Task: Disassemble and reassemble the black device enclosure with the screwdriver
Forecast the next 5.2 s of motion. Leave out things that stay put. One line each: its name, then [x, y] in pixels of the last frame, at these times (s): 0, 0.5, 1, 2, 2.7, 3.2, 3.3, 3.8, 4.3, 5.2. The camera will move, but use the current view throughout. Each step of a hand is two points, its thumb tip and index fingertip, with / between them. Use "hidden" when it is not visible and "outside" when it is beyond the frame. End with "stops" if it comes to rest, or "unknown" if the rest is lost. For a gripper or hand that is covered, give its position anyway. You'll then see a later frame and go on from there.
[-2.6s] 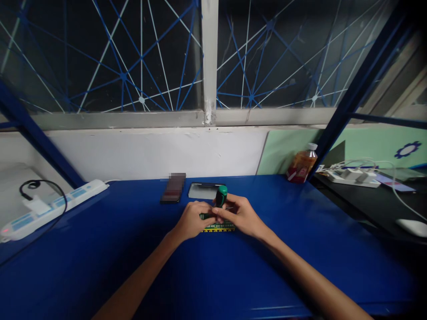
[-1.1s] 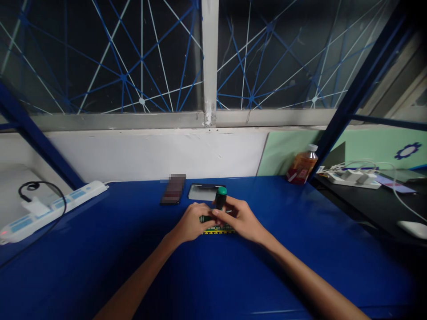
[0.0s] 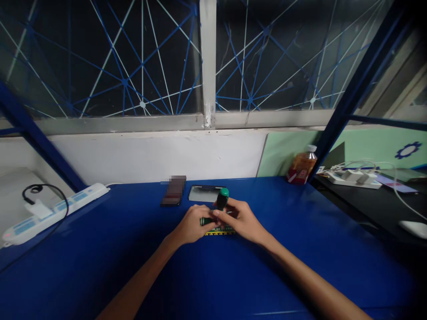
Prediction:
green and black screwdriver: [222, 202] [223, 201] [222, 201] [222, 202] [223, 201] [226, 198] [225, 199] [225, 199] [244, 184] [245, 183]
left hand: [218, 222]/[219, 226] [218, 222]/[223, 224] [218, 222]/[221, 226] [217, 222]/[219, 225] [217, 222]/[220, 227] [217, 222]/[222, 225] [215, 221]/[222, 226] [213, 223]/[220, 226] [222, 221]/[226, 221] [217, 208]/[220, 208]
right hand: [216, 213]/[217, 214] [218, 212]/[219, 213] [217, 213]/[219, 213] [216, 215]/[216, 212] [217, 213]/[214, 210] [220, 208]/[217, 206] [219, 210]/[216, 208] [219, 210]/[216, 208] [238, 189]/[235, 190] [238, 189]/[238, 187]

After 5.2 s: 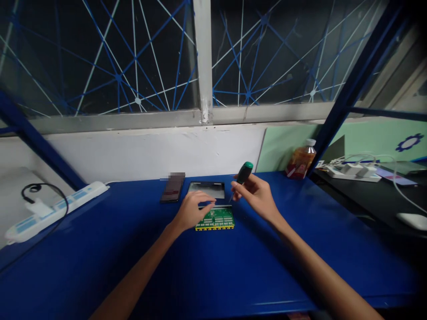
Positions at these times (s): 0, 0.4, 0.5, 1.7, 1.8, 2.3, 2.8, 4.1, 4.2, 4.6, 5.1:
green and black screwdriver: [242, 179] [200, 181] [197, 183] stops
left hand: [214, 204]/[218, 204] [200, 209]/[204, 208] [200, 208]/[203, 207] [200, 209]/[203, 208] [199, 208]/[203, 208] [200, 207]/[204, 207] [201, 207]/[204, 208] [200, 203]/[203, 203] stops
right hand: [235, 184]/[235, 183] [194, 190]/[199, 193] [192, 191]/[198, 194] [193, 192]/[199, 195] [193, 191]/[199, 195] [197, 196]/[200, 197] [186, 180]/[202, 182] [193, 188]/[191, 179] [196, 188]/[190, 177] stops

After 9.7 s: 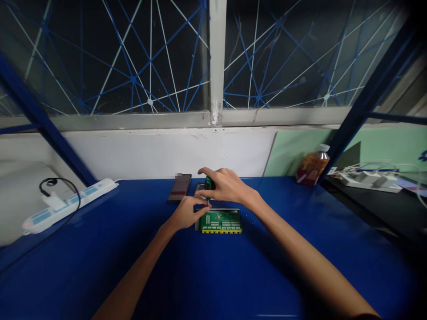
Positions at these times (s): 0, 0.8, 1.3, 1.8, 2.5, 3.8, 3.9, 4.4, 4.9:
green and black screwdriver: [208, 186] [213, 181] [270, 171] [268, 201] [260, 202] [264, 200] stops
green circuit board with yellow ports: [221, 222] [221, 222] [221, 222] [221, 222] [221, 222] [223, 219] [224, 216] [222, 210] [224, 203]
left hand: [208, 208]/[213, 208] [208, 209]/[212, 209] [232, 216]/[236, 216] [256, 218]/[261, 219] [207, 213]/[208, 209] [212, 230]/[214, 210] [212, 226]/[214, 207] [213, 221]/[213, 201] [211, 214]/[212, 193]
right hand: [198, 192]/[200, 174] [206, 184]/[202, 169] [260, 167]/[261, 159] [257, 194]/[258, 192] [247, 197]/[250, 191] [250, 198]/[256, 192] [251, 198]/[257, 191] [235, 222]/[235, 196] [238, 214]/[239, 192]

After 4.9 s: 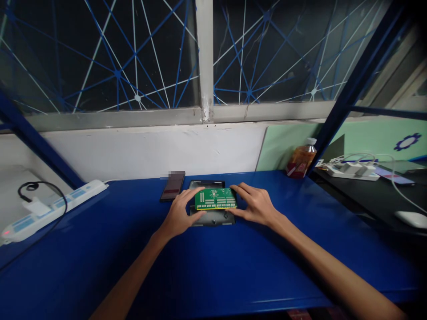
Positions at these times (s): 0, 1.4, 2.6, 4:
left hand: [204, 211]/[205, 189] [199, 198]/[192, 209] [203, 208]/[200, 186] [203, 209]/[201, 214]
right hand: [230, 209]/[231, 187] [232, 193]/[229, 198] [231, 195]/[228, 189] [233, 191]/[236, 201]

